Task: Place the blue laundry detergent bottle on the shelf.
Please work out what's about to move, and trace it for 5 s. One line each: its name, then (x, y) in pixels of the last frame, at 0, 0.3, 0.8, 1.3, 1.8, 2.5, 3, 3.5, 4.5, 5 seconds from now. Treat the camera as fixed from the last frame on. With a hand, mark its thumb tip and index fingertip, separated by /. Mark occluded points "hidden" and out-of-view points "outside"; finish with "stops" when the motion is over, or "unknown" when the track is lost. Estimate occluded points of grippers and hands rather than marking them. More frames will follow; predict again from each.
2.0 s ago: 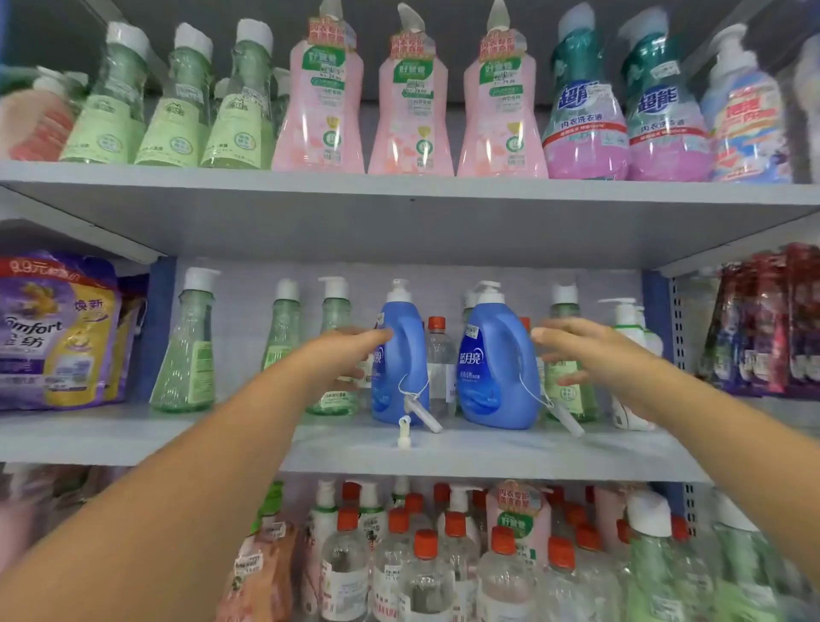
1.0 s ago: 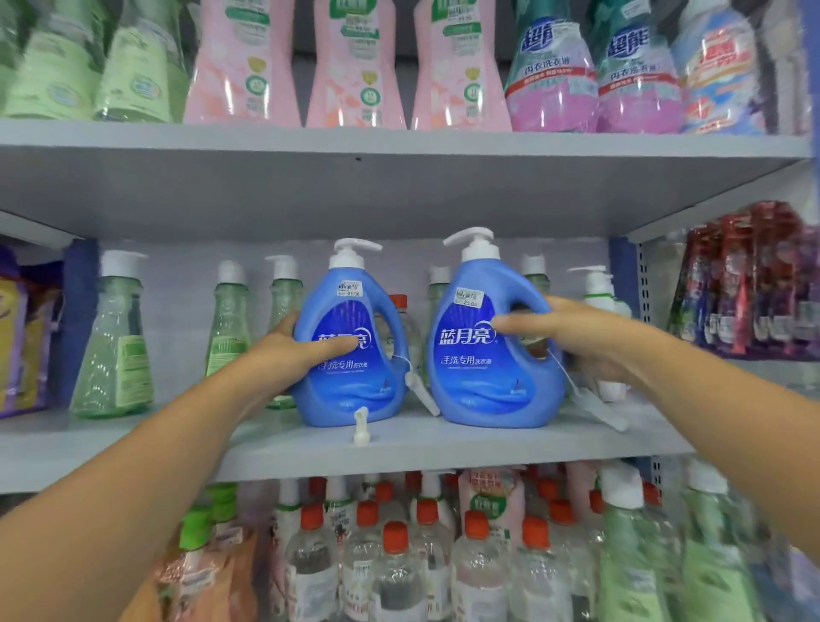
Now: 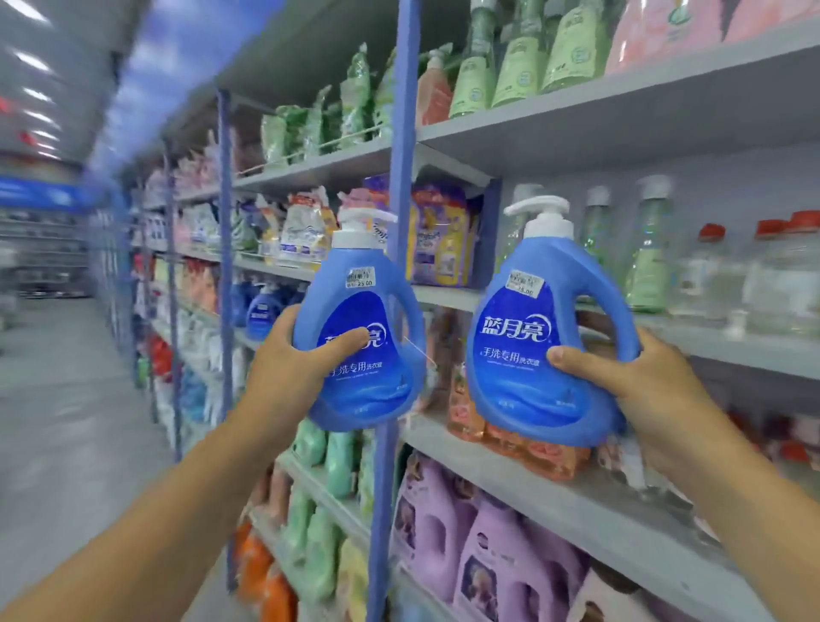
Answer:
large blue pump detergent bottle: (359, 333) (177, 376) (124, 380) (211, 329) (248, 321) (289, 324) (283, 318) stops
large blue pump detergent bottle: (548, 336) (345, 365) (280, 377) (291, 346) (299, 339) (326, 336) stops
large blue pump detergent bottle: hidden hidden hidden hidden (259, 302) (259, 302) (259, 302) (259, 297) (280, 303) (291, 304)
left hand: (367, 329)/(340, 307) (187, 373)/(164, 350) (130, 378)/(112, 361) (215, 329)/(206, 319) (248, 322)/(250, 315) (283, 327)/(292, 318) (256, 311)/(259, 302) (265, 301)/(264, 296) (290, 305)/(295, 300) (303, 323)/(299, 302)
right hand: (550, 356)/(559, 319) (319, 386)/(349, 348) (254, 387)/(276, 368) (274, 349)/(291, 338) (285, 345)/(297, 334) (314, 345)/(327, 340) (276, 305)/(285, 294) (268, 296)/(274, 292) stops

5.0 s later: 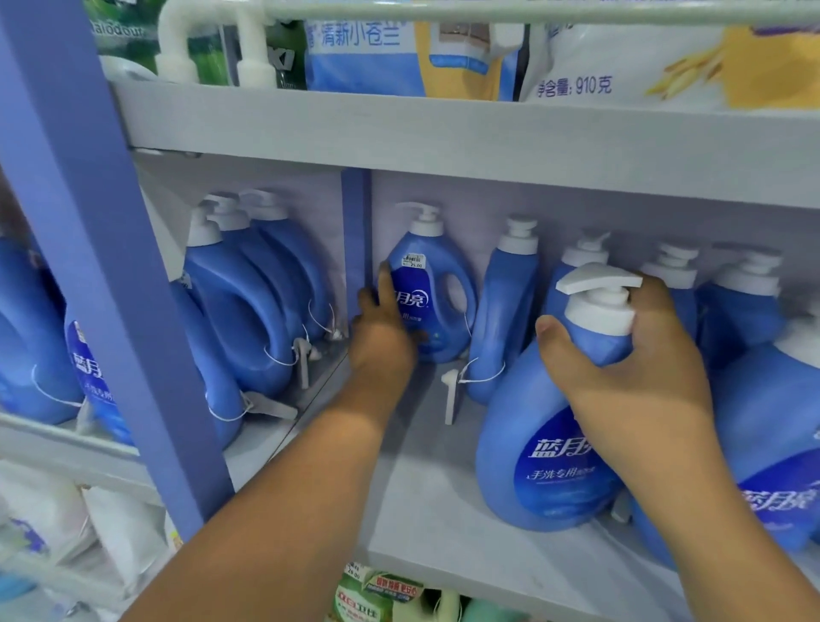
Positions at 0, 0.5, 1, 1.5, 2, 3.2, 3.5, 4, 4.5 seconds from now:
large blue pump detergent bottle: (560, 423) (433, 377) (398, 331) (407, 317) (441, 276) stops
large blue pump detergent bottle: (504, 314) (504, 314) (497, 337) (549, 403) (459, 379) (397, 349) stops
large blue pump detergent bottle: (564, 280) (564, 280) (564, 280) (564, 280) (564, 280) (531, 339) (533, 336) (523, 320) (522, 314)
large blue pump detergent bottle: (679, 305) (679, 305) (679, 305) (679, 305) (679, 305) (679, 305) (679, 305) (679, 305) (628, 367)
left hand: (424, 333)/(378, 266) (467, 418)/(401, 300) (406, 364)/(342, 272) (419, 359)/(353, 277) (357, 307)/(337, 284) (420, 378)/(340, 296) (411, 380)/(334, 302) stops
right hand: (545, 318)/(576, 290) (447, 318)/(449, 280) (491, 275)/(527, 234) (546, 349)/(585, 291) (487, 349)/(463, 292) (535, 279)/(555, 230) (524, 274)/(543, 259) (497, 239)/(535, 233) (621, 257)/(653, 263)

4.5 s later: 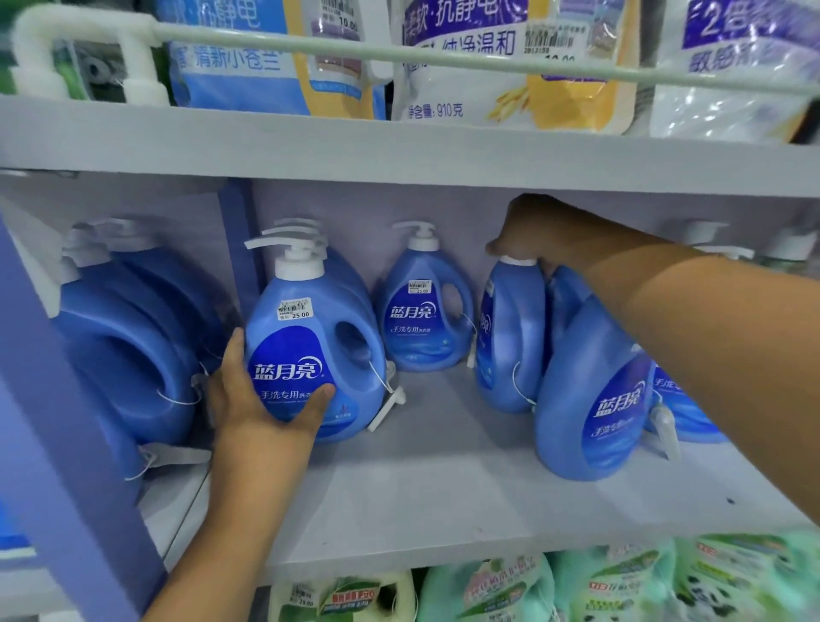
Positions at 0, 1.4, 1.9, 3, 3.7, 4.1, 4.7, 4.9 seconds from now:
large blue pump detergent bottle: (593, 389) (592, 382) (436, 411) (304, 392) (306, 392) (296, 388) (299, 391) (300, 401)
large blue pump detergent bottle: (692, 400) (692, 400) (692, 400) (692, 400) (692, 400) (697, 358) (539, 401) (498, 393)
large blue pump detergent bottle: (315, 355) (421, 347) stops
large blue pump detergent bottle: (511, 333) (466, 317) (466, 317) (466, 317) (466, 317) hidden hidden hidden
large blue pump detergent bottle: (566, 295) (566, 295) (591, 333) (504, 372) (483, 356) (570, 354) stops
left hand: (329, 391)/(241, 330) (637, 426)/(566, 351) (483, 456)/(420, 386) (336, 434)/(224, 367) (353, 438)/(223, 370) (349, 382)/(242, 346) (347, 399)/(218, 360) (339, 409)/(216, 365)
right hand: (489, 248)/(513, 250) (687, 337)/(694, 308) (582, 289)/(591, 271) (480, 369)/(494, 291) (468, 357)/(489, 293) (711, 324)/(727, 297) (557, 383)/(552, 327) (497, 369)/(511, 322)

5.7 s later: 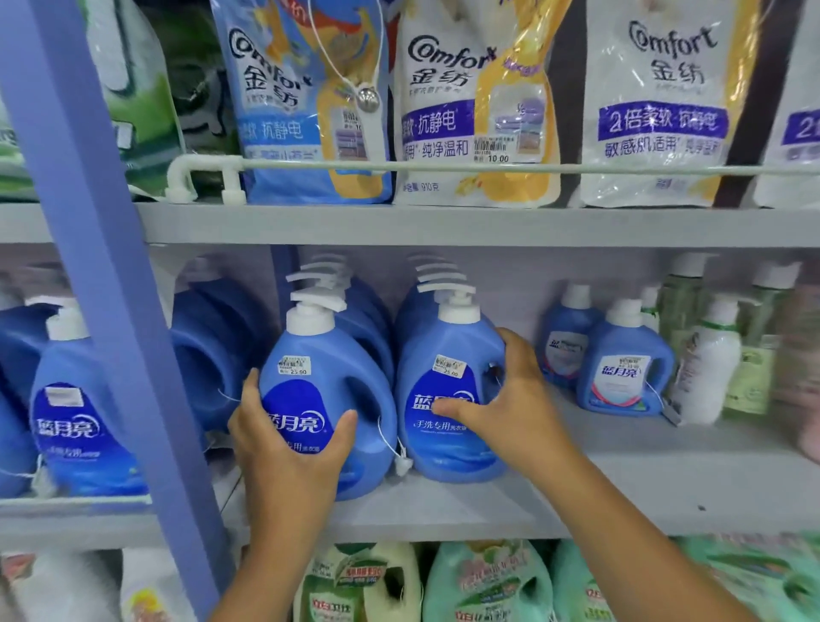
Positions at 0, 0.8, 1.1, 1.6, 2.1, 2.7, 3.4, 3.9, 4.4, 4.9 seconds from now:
large blue pump detergent bottle: (327, 408) (328, 396) (326, 399) (325, 399) (325, 400) (322, 398) (422, 395) stops
small blue capped detergent bottle: (624, 365) (624, 365) (624, 365) (624, 365) (624, 365) (624, 365) (623, 366) (585, 387) (565, 415) (567, 433)
small blue capped detergent bottle: (566, 340) (566, 340) (566, 340) (566, 340) (566, 340) (566, 340) (566, 340) (566, 340) (560, 326) (685, 407)
left hand: (354, 417)/(260, 372) (354, 423)/(265, 368) (334, 407)/(263, 367) (324, 398)/(264, 376) (321, 399)/(265, 375) (321, 399)/(260, 376) (579, 465)/(565, 423) (617, 402)/(584, 372) (618, 430)/(574, 401) (609, 471)/(567, 414)
right hand: (433, 406)/(484, 334) (441, 458)/(514, 366) (508, 370)/(542, 339) (503, 314)/(466, 349) (521, 313)/(490, 335) (503, 348)/(488, 347) (619, 330)/(642, 308) (596, 336)/(589, 344) (555, 326)/(576, 294) (671, 393)/(688, 368)

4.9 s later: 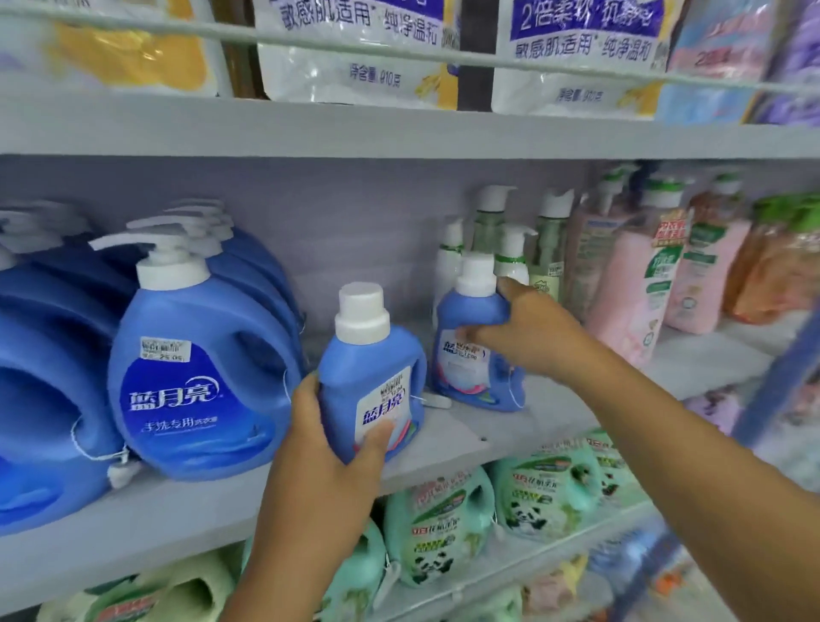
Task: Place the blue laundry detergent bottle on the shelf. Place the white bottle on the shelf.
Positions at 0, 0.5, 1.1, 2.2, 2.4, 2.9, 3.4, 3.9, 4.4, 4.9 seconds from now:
small blue capped detergent bottle: (372, 389) (404, 369) (394, 334) (361, 301) (359, 302) (367, 303) stops
small blue capped detergent bottle: (477, 344) (535, 368) (481, 349) (434, 350) (434, 349) (431, 351) stops
white pump bottle with green collar: (511, 267) (511, 267) (511, 267) (511, 267) (511, 267) (511, 267) (511, 267) (513, 291) (557, 334) (551, 350)
clear green bottle with white cap: (548, 254) (548, 254) (548, 254) (548, 254) (548, 254) (548, 254) (548, 254) (560, 274) (542, 265) (553, 269)
left hand: (386, 427)/(340, 375) (420, 397)/(397, 366) (426, 351)/(404, 328) (419, 339)/(401, 309) (426, 337)/(402, 308) (435, 338)/(409, 311) (587, 331)/(565, 301) (533, 298)/(495, 289) (575, 350)/(534, 325) (563, 373)/(537, 336)
right hand: (459, 332)/(476, 304) (527, 380)/(543, 350) (501, 360)/(494, 340) (447, 358)/(457, 308) (446, 360)/(454, 312) (459, 353)/(468, 309) (553, 323)/(563, 281) (558, 315)/(565, 277) (532, 285)/(557, 256) (430, 274)/(440, 259)

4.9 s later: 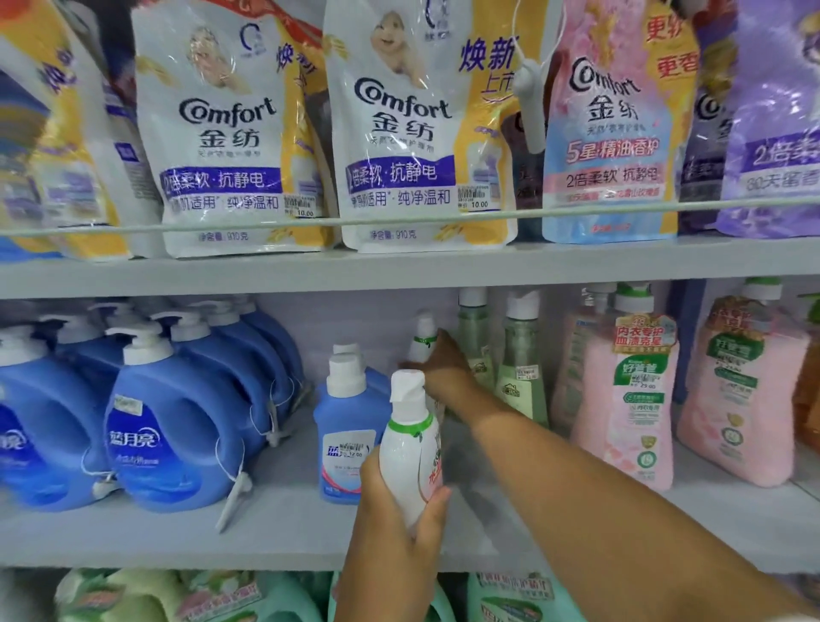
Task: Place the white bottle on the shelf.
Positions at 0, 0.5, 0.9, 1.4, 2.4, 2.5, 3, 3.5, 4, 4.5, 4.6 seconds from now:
white pump bottle with green collar: (411, 462) (408, 465) (586, 548) outside outside outside outside outside outside stops
white pump bottle with green collar: (424, 353) (511, 446) (810, 582) hidden outside outside outside outside outside outside outside
left hand: (448, 491)/(401, 444) (434, 491)/(408, 446) (606, 567)/(590, 513) outside outside outside outside outside outside outside outside
right hand: (393, 362)/(422, 347) (468, 465)/(504, 421) (739, 569)/(778, 544) unknown

